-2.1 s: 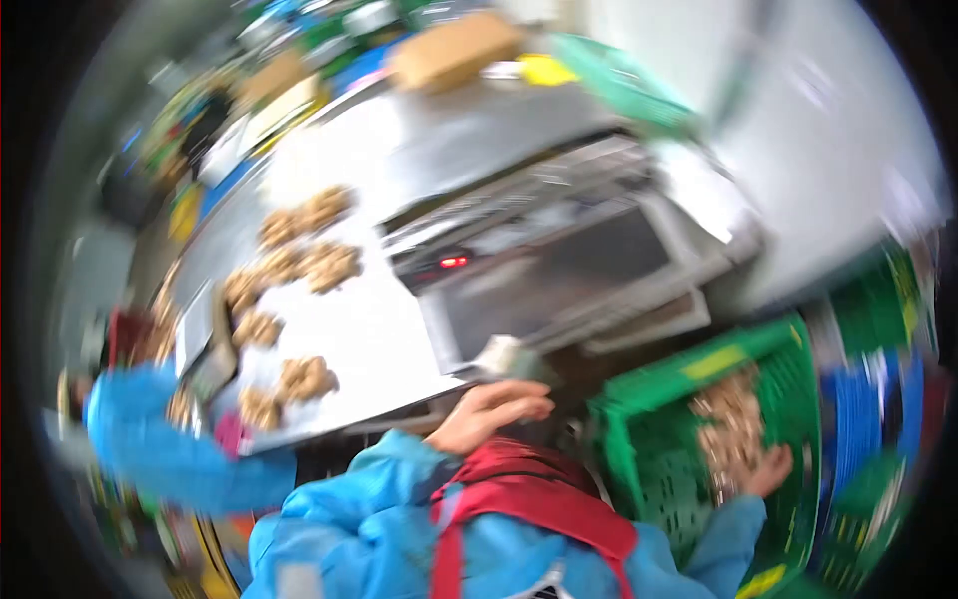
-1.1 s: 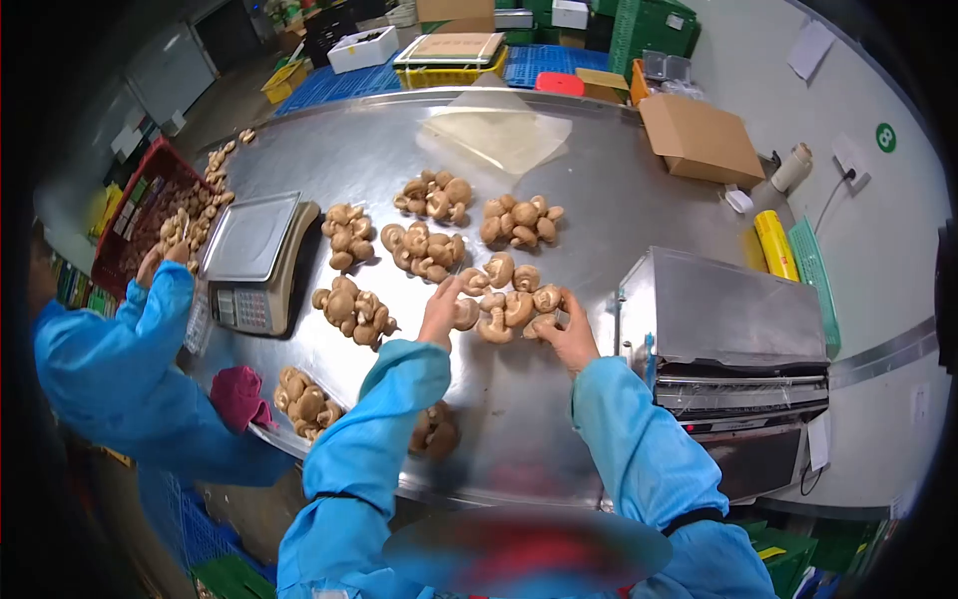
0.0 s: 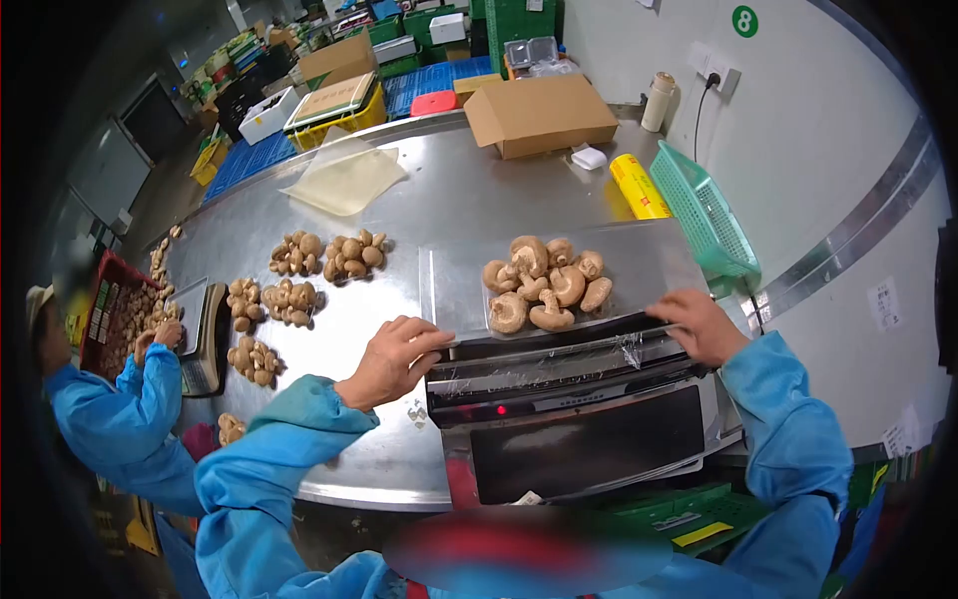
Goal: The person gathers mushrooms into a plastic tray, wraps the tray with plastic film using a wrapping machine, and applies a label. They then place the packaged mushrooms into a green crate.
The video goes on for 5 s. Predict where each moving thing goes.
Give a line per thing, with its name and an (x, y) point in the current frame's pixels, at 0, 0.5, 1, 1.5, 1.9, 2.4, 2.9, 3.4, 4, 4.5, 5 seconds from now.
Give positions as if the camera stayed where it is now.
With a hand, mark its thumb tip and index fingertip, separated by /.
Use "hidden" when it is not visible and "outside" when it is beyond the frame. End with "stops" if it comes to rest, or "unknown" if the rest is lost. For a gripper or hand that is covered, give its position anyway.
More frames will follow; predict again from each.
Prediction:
clear tray of mushrooms: (546, 283) (546, 283) (546, 283) (546, 283) (546, 283) (546, 283) (553, 296) (562, 456) (533, 444) (531, 471) (533, 470)
clear plastic wrapping film: (554, 364) (540, 369) (564, 358) (570, 360) (548, 222) (542, 241) (551, 292) (555, 422) (562, 371) stops
left hand: (436, 357)/(452, 333) (438, 373)/(468, 370) (468, 369)/(474, 371) (471, 378)/(473, 381) (439, 211)/(477, 168) (480, 248)/(487, 209) (494, 278)/(503, 271) (485, 439)/(503, 445) (456, 445)/(462, 456) (466, 436)/(458, 436) (486, 443)/(480, 440)
right hand: (673, 336)/(650, 307) (638, 341)/(626, 329) (673, 339)/(658, 326) (685, 333)/(681, 332) (640, 208)/(607, 180) (626, 215)/(587, 202) (605, 275)/(593, 261) (617, 416)/(609, 422) (630, 427)/(623, 442) (625, 479)/(617, 483) (606, 482)/(600, 481)

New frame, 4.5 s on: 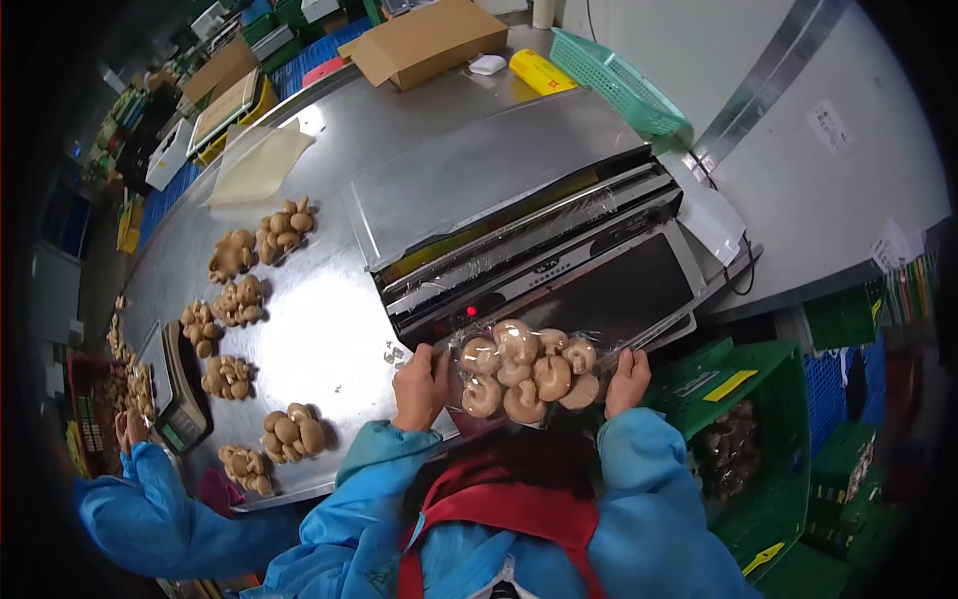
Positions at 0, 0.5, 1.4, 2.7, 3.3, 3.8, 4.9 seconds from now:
clear tray of mushrooms: (527, 371) (528, 371) (496, 563) (725, 478) hidden hidden hidden
clear tray of mushrooms: (292, 433) (292, 433) (292, 433) (292, 433) (292, 433) (299, 429) (473, 176)
left hand: (445, 352)/(438, 356) (468, 352)/(461, 351) (473, 586)/(527, 568) (646, 455)/(647, 441) (280, 479)/(271, 474) (255, 446)/(266, 435) (381, 292)/(411, 273)
right hand: (625, 348)/(619, 355) (607, 359)/(600, 361) outside/(466, 545) (757, 486)/(767, 491) (347, 438)/(350, 424) (316, 431)/(324, 388) (610, 187)/(590, 184)

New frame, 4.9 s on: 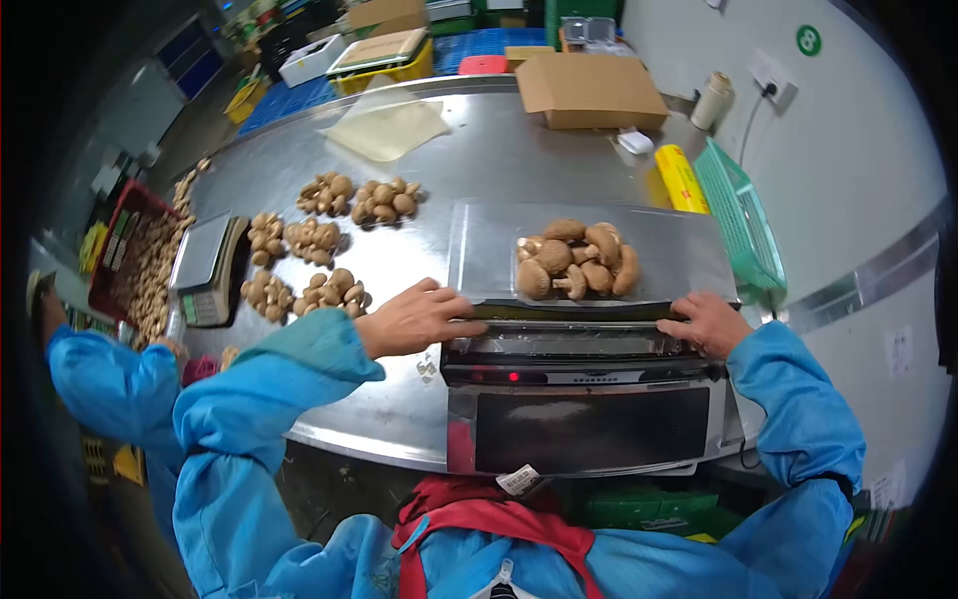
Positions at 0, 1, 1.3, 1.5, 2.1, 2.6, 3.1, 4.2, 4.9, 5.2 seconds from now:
clear tray of mushrooms: (576, 261) (576, 261) (583, 290) (597, 331) (562, 421) (526, 460) (456, 533) outside outside outside
clear plastic wrapping film: (569, 338) (575, 224) (582, 280) (597, 319) (583, 379) (572, 347) stops
left hand: (447, 327)/(482, 326) (502, 231)/(526, 189) (516, 256)/(528, 250) (517, 282)/(531, 303) (494, 412)/(495, 415) (476, 402)/(466, 401) (443, 504)/(461, 496) outside outside (459, 518)/(474, 499)
right hand: (687, 333)/(671, 323) (649, 216)/(623, 195) (642, 269)/(631, 259) (680, 296)/(662, 306) (640, 412)/(632, 418) (598, 475)/(586, 474) (481, 509)/(464, 500) outside outside outside

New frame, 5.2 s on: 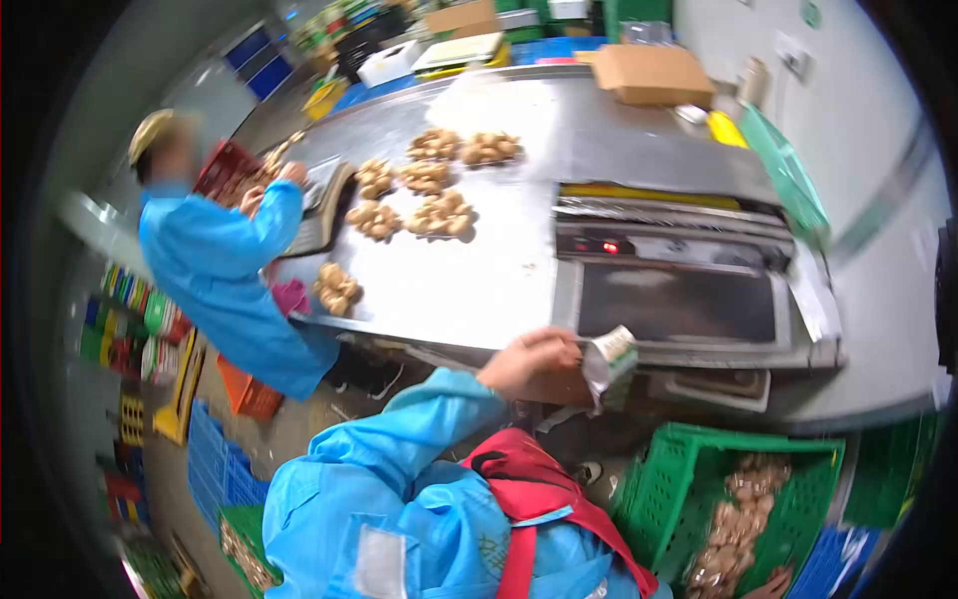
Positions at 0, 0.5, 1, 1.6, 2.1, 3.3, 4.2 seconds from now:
clear tray of mushrooms: (440, 216) (440, 216) (446, 184) (650, 160) (651, 159) (650, 165) (651, 277)
clear plastic wrapping film: (654, 216) (654, 216) (654, 216) (654, 216) (650, 207) (649, 159) (658, 244)
left hand: (562, 348)/(575, 338) (418, 199)/(408, 201) (406, 161)/(415, 171) (600, 117)/(602, 136) (570, 198)/(586, 196) (607, 149)/(616, 143) (575, 258)/(585, 270)
right hand: (783, 573)/(784, 571) (462, 219)/(484, 209) (469, 180)/(485, 160) (693, 158)/(693, 144) (729, 213)/(717, 204) (695, 160)/(690, 152) (720, 272)/(707, 280)

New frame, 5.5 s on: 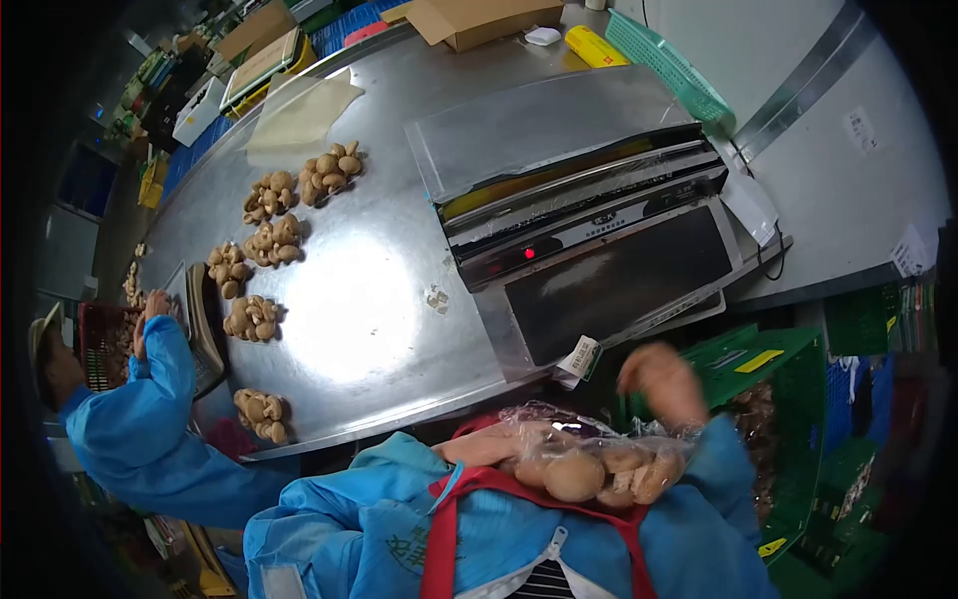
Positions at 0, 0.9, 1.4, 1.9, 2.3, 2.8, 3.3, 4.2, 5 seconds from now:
clear tray of mushrooms: (596, 464) (780, 408) (689, 405) hidden hidden hidden hidden hidden hidden
clear tray of mushrooms: (251, 317) (251, 317) (251, 317) (251, 317) (251, 317) (275, 312) (437, 148) (538, 118) (538, 118)
clear plastic wrapping film: (569, 195) hidden hidden hidden hidden hidden hidden (573, 183) (528, 80)
left hand: (549, 455)/(581, 436) (720, 452)/(732, 426) (680, 451)/(681, 429) (340, 367)/(336, 356) (218, 312)/(215, 314) (236, 305)/(251, 308) (336, 145)/(362, 153) (486, 213)/(498, 207) (409, 85)/(456, 49)
right hand: (633, 375)/(624, 356) (792, 445)/(787, 418) (688, 416)/(693, 401) (725, 372)/(717, 381) (300, 327)/(313, 314) (281, 307)/(301, 285) (480, 107)/(484, 118) (657, 157)/(653, 150) (613, 47)/(579, 33)

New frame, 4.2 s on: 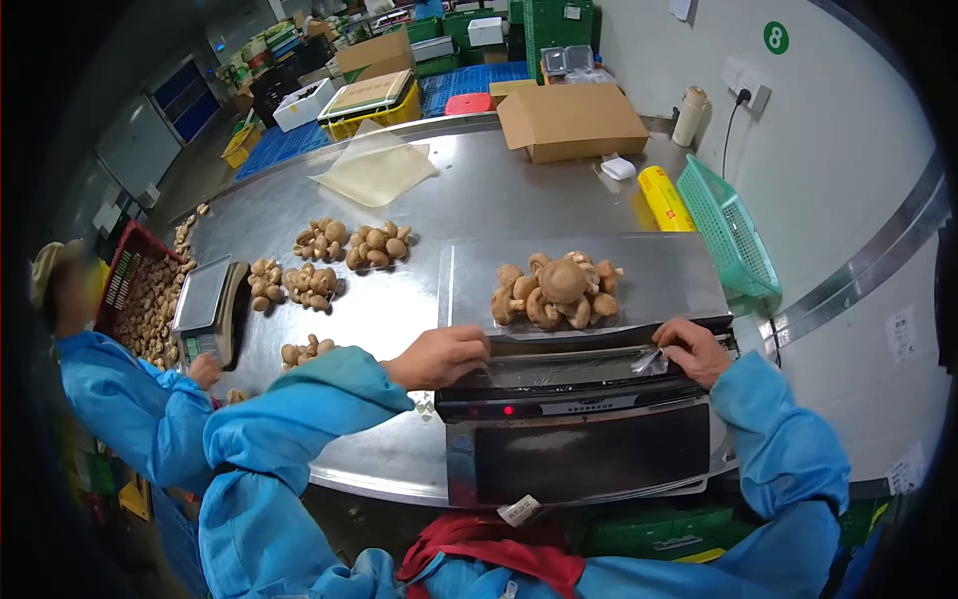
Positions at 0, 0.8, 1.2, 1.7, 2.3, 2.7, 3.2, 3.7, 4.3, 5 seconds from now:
clear tray of mushrooms: (557, 291) (557, 291) (556, 295) (561, 466) (536, 486) (528, 507) (460, 597) outside outside hidden
clear plastic wrapping film: (569, 364) (565, 242) (559, 291) (564, 431) (572, 372) (572, 372) (572, 372) hidden hidden hidden
left hand: (476, 368)/(488, 368) (446, 221)/(494, 201) (498, 290)/(511, 268) (492, 439)/(507, 448) (469, 446)/(466, 461) (486, 452)/(477, 448) (456, 583)/(459, 586) (410, 561)/(427, 564) outside (472, 556)/(484, 550)
right hand: (666, 354)/(664, 346) (663, 222)/(630, 202) (620, 289)/(605, 268) (635, 436)/(618, 441) (632, 471)/(619, 485) (606, 502)/(594, 501) outside/(437, 598) outside/(472, 597) outside outside

